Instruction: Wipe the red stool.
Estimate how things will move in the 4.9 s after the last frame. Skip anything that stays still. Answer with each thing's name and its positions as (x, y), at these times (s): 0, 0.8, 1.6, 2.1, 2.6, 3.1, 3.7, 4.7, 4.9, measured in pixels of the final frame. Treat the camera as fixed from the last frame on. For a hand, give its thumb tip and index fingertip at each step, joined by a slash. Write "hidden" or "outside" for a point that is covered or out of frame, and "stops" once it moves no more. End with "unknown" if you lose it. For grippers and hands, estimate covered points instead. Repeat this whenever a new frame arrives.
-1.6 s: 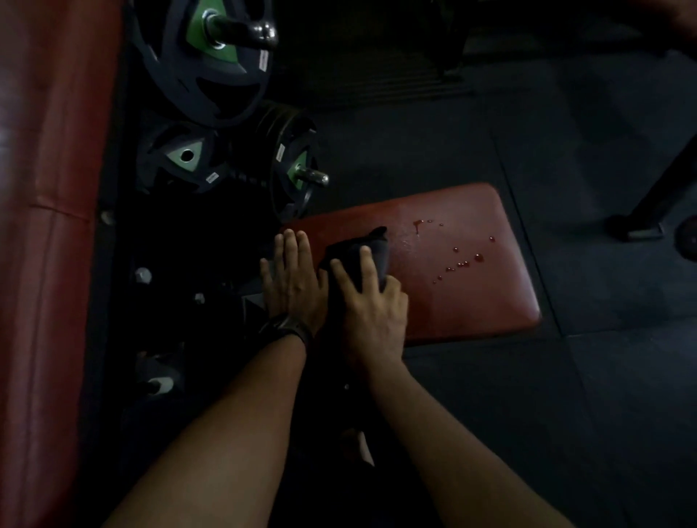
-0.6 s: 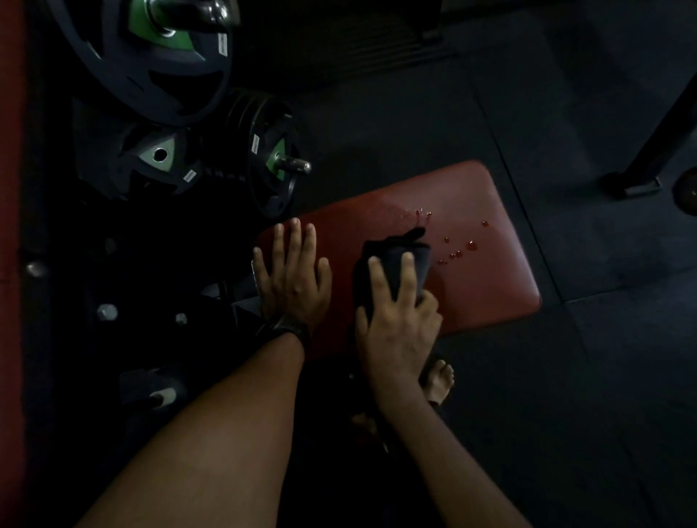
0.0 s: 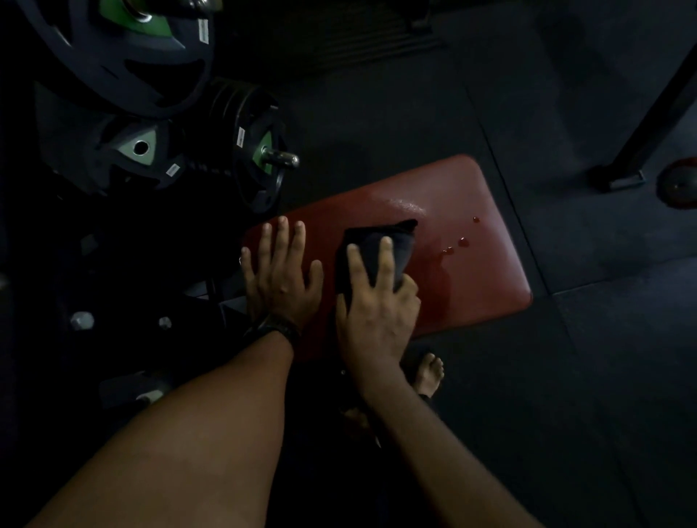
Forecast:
black folded cloth: (374, 258) (403, 205) (343, 226) (358, 223) (369, 244) (403, 235) (395, 271) (469, 252) (393, 255)
left hand: (312, 263)/(293, 224) (314, 262)/(294, 223) (304, 262)/(288, 224) (306, 259)/(288, 222) (306, 260)/(288, 222) (309, 258)/(289, 221) (322, 269)/(306, 230) (347, 261)/(309, 223) (345, 261)/(309, 224)
right hand: (340, 295)/(358, 249) (384, 242)/(390, 194) (334, 264)/(329, 219) (333, 258)/(348, 211) (337, 281)/(358, 229) (369, 272)/(390, 222) (365, 307)/(384, 257) (431, 281)/(458, 240) (363, 292)/(378, 245)

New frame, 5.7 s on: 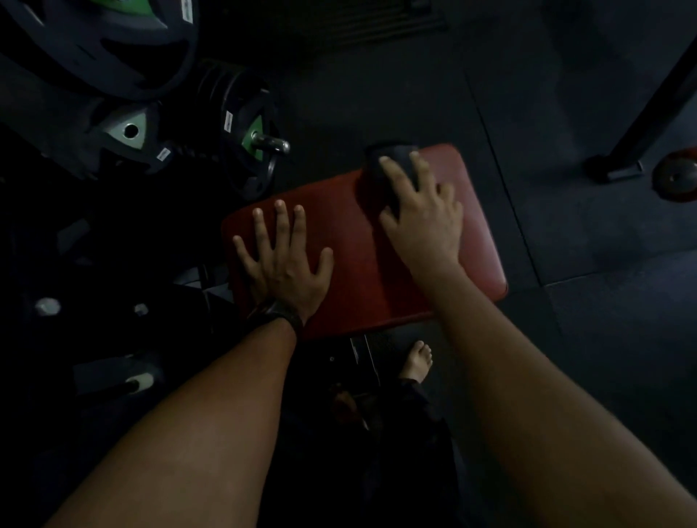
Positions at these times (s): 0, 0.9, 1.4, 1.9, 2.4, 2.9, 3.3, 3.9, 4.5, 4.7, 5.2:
black folded cloth: (395, 174) (333, 203) (369, 201) (406, 196) (437, 195) (448, 166) (427, 136) (459, 160) (481, 187) (420, 226) (424, 226)
left hand: (327, 250)/(295, 209) (320, 258)/(303, 220) (328, 255)/(305, 211) (328, 250)/(309, 212) (350, 239)/(327, 204) (350, 234)/(331, 197) stops
right hand: (385, 212)/(389, 158) (325, 241)/(320, 196) (347, 240)/(356, 194) (374, 230)/(393, 184) (403, 225)/(426, 180) (417, 198)/(441, 153) (411, 168)/(420, 121) (435, 191)/(456, 144) (449, 209)/(479, 169) (386, 256)/(410, 212) (387, 257)/(414, 213)

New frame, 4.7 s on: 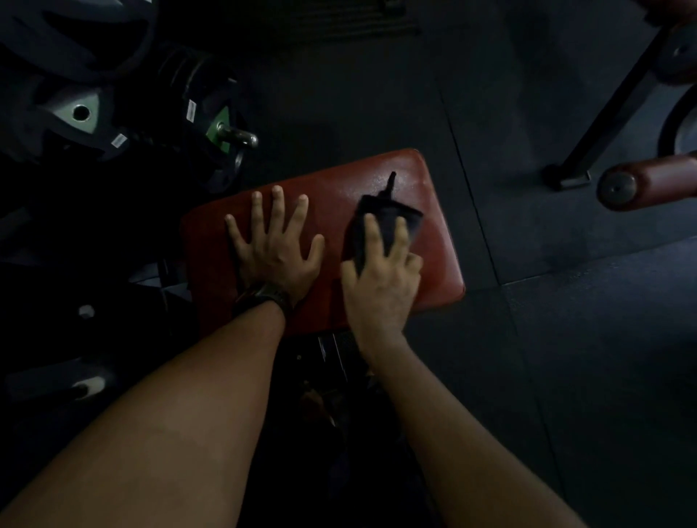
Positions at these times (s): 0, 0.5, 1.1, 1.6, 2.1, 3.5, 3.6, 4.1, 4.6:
black folded cloth: (384, 230) (388, 230) (357, 246) (382, 261) (405, 270) (462, 225) (448, 249) (429, 206) (400, 174)
left hand: (317, 237)/(298, 197) (320, 239)/(298, 198) (318, 239)/(299, 196) (325, 245)/(303, 198) (331, 245)/(306, 201) (332, 246)/(308, 202) (333, 248)/(309, 203) (326, 242)/(306, 201) (320, 241)/(298, 198)
right hand: (350, 259)/(375, 216) (352, 260)/(379, 218) (324, 281)/(346, 234) (343, 293)/(370, 251) (358, 294)/(393, 259) (429, 249)/(455, 216) (409, 271)/(436, 241) (393, 233)/(423, 196) (372, 202)/(396, 159)

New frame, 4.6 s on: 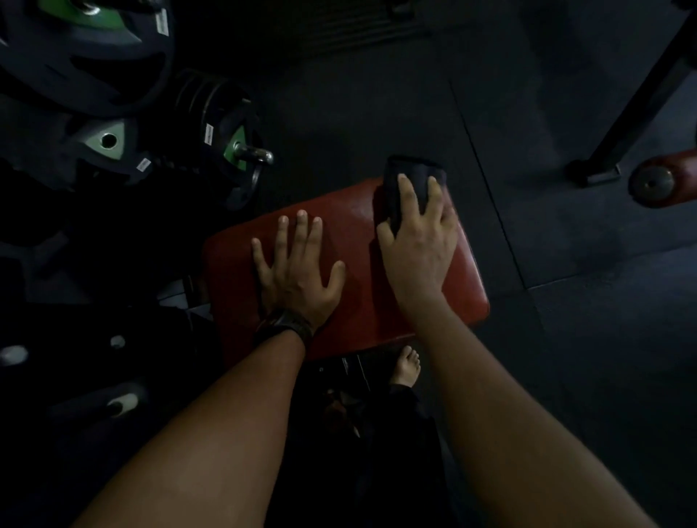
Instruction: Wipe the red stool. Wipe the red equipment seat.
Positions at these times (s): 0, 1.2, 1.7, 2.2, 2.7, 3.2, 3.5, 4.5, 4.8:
black folded cloth: (415, 192) (375, 257) hidden hidden hidden hidden hidden hidden hidden
left hand: (337, 262)/(314, 220) (370, 247)/(373, 222) unknown
right hand: (388, 222)/(410, 177) (367, 309)/(388, 213) unknown

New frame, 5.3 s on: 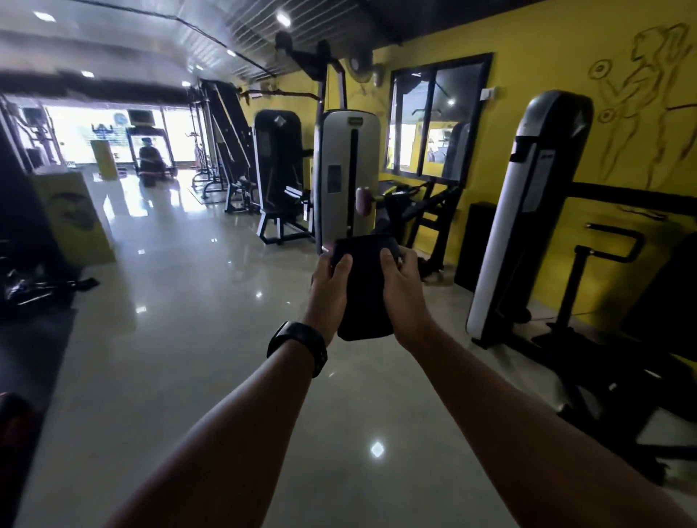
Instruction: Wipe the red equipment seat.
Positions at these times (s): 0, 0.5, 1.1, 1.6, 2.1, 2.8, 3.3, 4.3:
black folded cloth: (365, 286) (359, 216) (325, 185) (318, 177) (329, 174) (350, 184) (360, 189) (358, 196)
left hand: (347, 256)/(349, 252) (351, 200)/(352, 200) (321, 176)/(321, 177) (316, 169)/(316, 169) (329, 167)/(329, 167) (350, 178)/(354, 178) (361, 184)/(367, 185) (360, 184)/(368, 186)
right hand: (387, 251)/(386, 250) (368, 194)/(368, 193) (330, 169)/(332, 166) (325, 166)/(328, 167) (335, 167)/(339, 168) (355, 184)/(359, 187) (361, 189)/(363, 192) (358, 193)/(359, 199)

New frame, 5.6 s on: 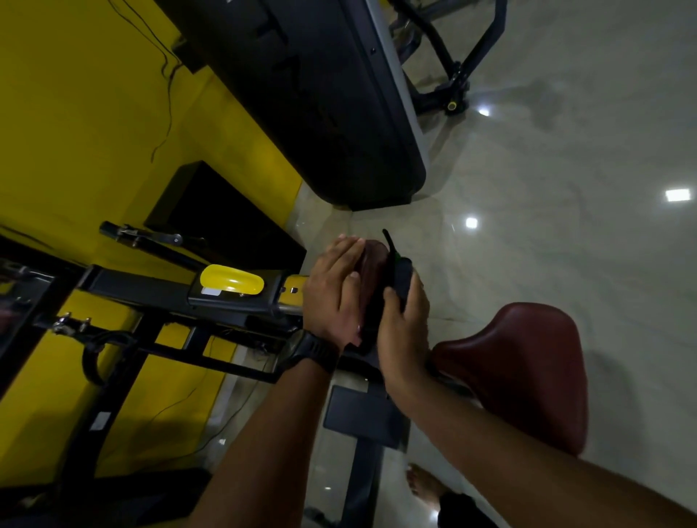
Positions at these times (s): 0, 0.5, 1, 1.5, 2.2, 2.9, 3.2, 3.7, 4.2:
black folded cloth: (394, 285) (386, 278) (384, 272) (389, 254) (392, 288) (409, 288) (399, 267) (404, 268) (410, 279)
right hand: (389, 285)/(413, 264) (377, 280)/(405, 251) (372, 275)/(399, 243) (386, 250)/(400, 223) (383, 297)/(407, 267) (405, 283)/(417, 269) (392, 269)/(408, 245) (400, 264)/(409, 250) (408, 275)/(410, 262)

